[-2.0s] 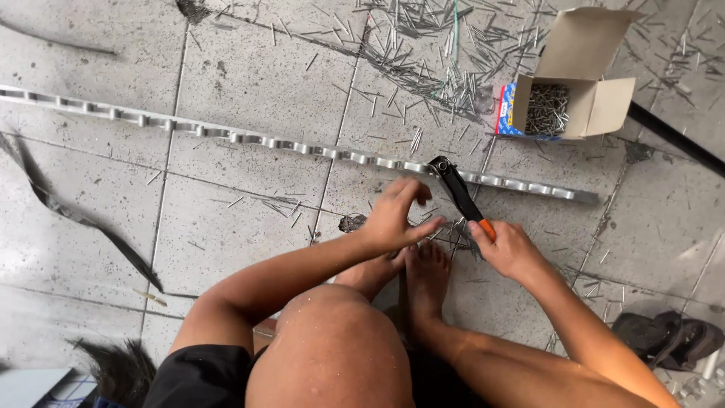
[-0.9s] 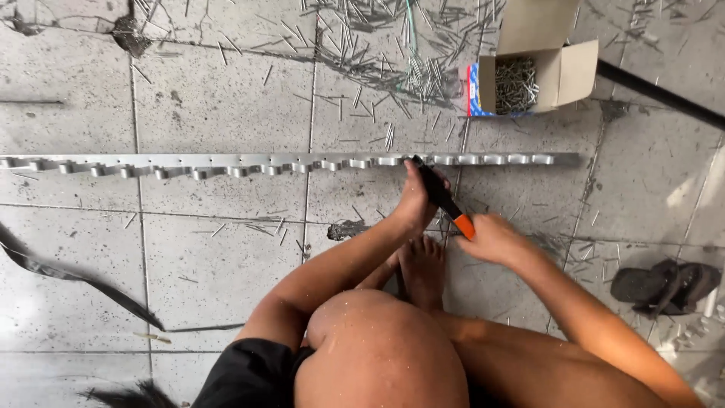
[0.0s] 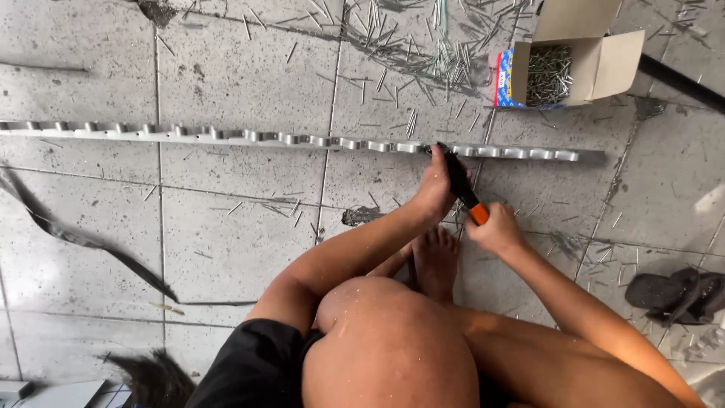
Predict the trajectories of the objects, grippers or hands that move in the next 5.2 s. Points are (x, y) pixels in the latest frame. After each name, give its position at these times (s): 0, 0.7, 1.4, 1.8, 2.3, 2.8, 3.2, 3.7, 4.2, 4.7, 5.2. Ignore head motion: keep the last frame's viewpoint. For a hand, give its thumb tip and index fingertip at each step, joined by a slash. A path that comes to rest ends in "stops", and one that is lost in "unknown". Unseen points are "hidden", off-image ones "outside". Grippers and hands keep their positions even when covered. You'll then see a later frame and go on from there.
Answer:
black rivet gun with orange handles: (468, 195) (468, 198) (477, 205) (471, 197) (474, 203) (479, 206) (476, 200) (475, 201) (499, 209) (416, 230) (434, 239)
left hand: (434, 145)/(461, 164) (427, 144)/(464, 170) (433, 150)/(469, 176) (440, 140)/(473, 169) (443, 145)/(473, 173) (454, 146)/(481, 176) (465, 153)/(460, 168) (464, 145)/(464, 161) (503, 226)/(501, 204) (413, 242)/(409, 217) (419, 257)/(417, 224)
right hand: (465, 219)/(483, 226) (470, 234)/(485, 231) (497, 260)/(520, 270) (465, 226)/(481, 227) (463, 228)/(481, 230) (478, 257)/(494, 243) (488, 270)/(509, 274) (461, 227)/(474, 234) (541, 290)/(565, 300) (554, 85)/(547, 80) (506, 151)/(501, 142)

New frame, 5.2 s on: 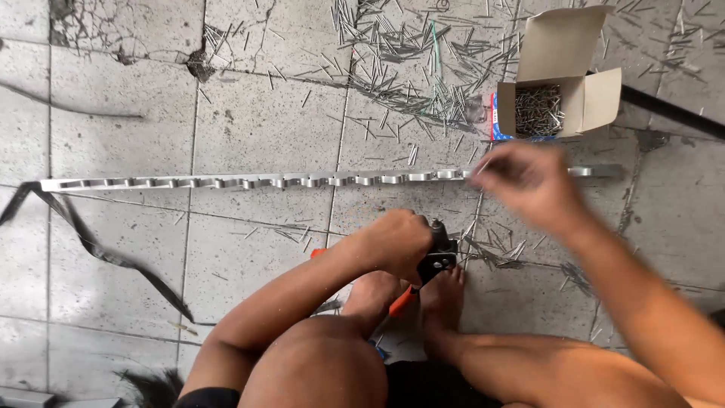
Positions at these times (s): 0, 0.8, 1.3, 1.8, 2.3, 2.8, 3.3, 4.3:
black rivet gun with orange handles: (428, 265) (438, 266) (440, 225) (458, 207) (445, 203) (451, 194) (462, 179) (476, 189)
long aluminium strip with clips: (335, 179) (335, 179) (335, 179) (317, 170) (318, 168) (341, 173) (501, 147) (501, 147)
small silver blind rivet: (477, 171) (447, 206) (409, 167) (407, 165) hidden hidden hidden hidden
left hand: (415, 282)/(412, 250) (419, 282)/(429, 246) (464, 243)/(468, 200) (387, 180)/(382, 147) (394, 171)/(388, 159) (392, 183)/(400, 167) (416, 142)/(448, 161) (429, 144)/(464, 170)
right hand: (479, 179)/(475, 171) (453, 218)/(437, 186) (466, 244)/(454, 183) (472, 222)/(462, 248) (456, 218)/(459, 242) (470, 214)/(477, 216) (479, 207)/(492, 222) (505, 238)/(507, 240)

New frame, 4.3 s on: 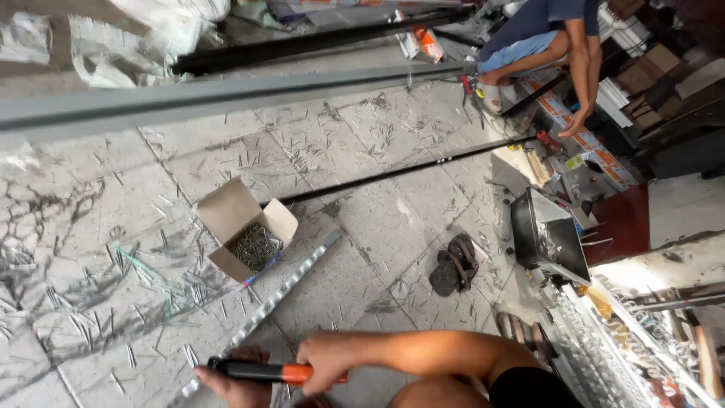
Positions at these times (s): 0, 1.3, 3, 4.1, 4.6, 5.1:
black rivet gun with orange handles: (263, 372) (269, 392) (272, 381) (250, 360) (268, 369) (268, 383)
left hand: (193, 377)/(243, 361) (197, 394)/(249, 383) (210, 368)/(250, 366) unknown
right hand: (312, 390)/(317, 383) outside/(319, 385) (310, 401)/(316, 393) (296, 366)/(303, 367) (312, 380)/(318, 377) (326, 400)/(339, 397)

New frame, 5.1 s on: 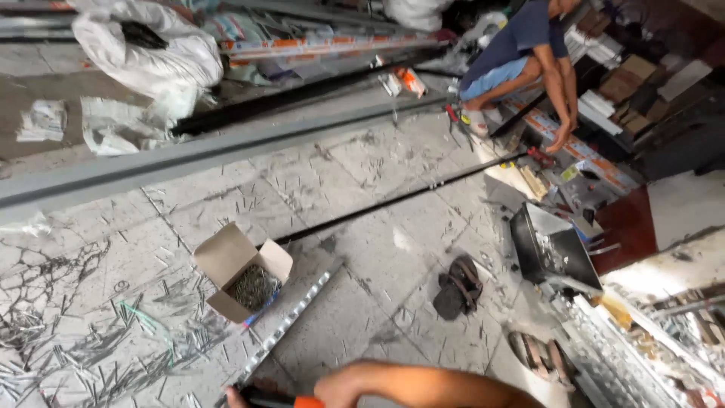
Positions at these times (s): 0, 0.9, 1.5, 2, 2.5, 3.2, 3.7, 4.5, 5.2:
black rivet gun with orange handles: (275, 399) (277, 388) (279, 382) (280, 390) (288, 386) (284, 384) (289, 379) (308, 381) outside
left hand: (213, 403)/(251, 402) (218, 373)/(253, 374) (222, 364)/(251, 365) (221, 372)/(258, 365) (232, 368)/(267, 373) (231, 362)/(266, 366) (235, 359)/(266, 358) (307, 348)/(295, 354) outside
right hand: outside outside/(318, 403) (328, 407)/(331, 401) outside outside/(320, 400) outside/(326, 403) outside/(330, 399) outside (274, 365)/(272, 360)

